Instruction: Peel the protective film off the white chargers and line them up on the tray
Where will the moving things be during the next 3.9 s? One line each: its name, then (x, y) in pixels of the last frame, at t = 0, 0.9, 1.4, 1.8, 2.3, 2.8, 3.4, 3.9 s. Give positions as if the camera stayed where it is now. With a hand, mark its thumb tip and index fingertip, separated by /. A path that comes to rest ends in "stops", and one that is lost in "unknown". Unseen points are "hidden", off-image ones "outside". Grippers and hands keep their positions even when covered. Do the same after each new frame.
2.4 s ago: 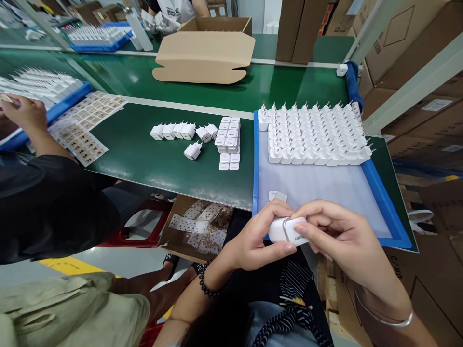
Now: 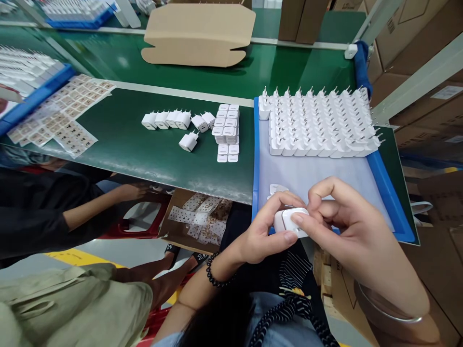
white charger: (287, 222) (294, 229) (298, 242) (293, 240) (290, 246) (293, 238) (327, 203) (367, 160)
white charger faceplate with logo: (297, 222) (302, 232) (302, 250) (293, 247) (290, 251) (294, 241) (342, 202) hidden
left hand: (299, 246)/(302, 216) (312, 260)/(308, 220) (326, 285)/(311, 241) (331, 277)/(302, 245) (300, 226)/(296, 243) (308, 241)/(293, 232) (296, 197)/(293, 199) (316, 235)/(312, 247)
right hand: (295, 211)/(315, 218) (321, 220)/(318, 214) (302, 246)/(293, 237) (300, 247)/(291, 239) (295, 249)/(294, 234) (288, 244)/(291, 231) (315, 208)/(312, 196) (364, 162)/(371, 157)

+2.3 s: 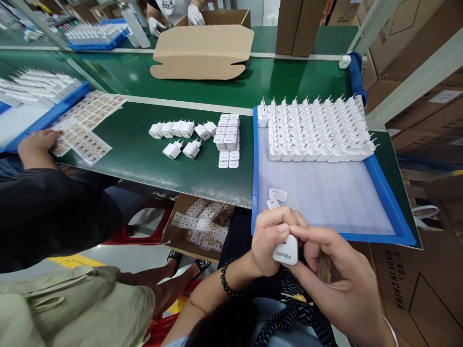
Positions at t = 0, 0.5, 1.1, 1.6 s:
white charger: (285, 246) (289, 239) (324, 206) (365, 164)
white charger faceplate with logo: (285, 251) (289, 242) (338, 204) hidden
left hand: (293, 227)/(291, 244) (301, 240)/(289, 234) (292, 200)/(291, 202) (312, 237)/(309, 249)
right hand: (291, 249)/(288, 234) (285, 246)/(286, 232) (311, 211)/(310, 199) (362, 165)/(369, 161)

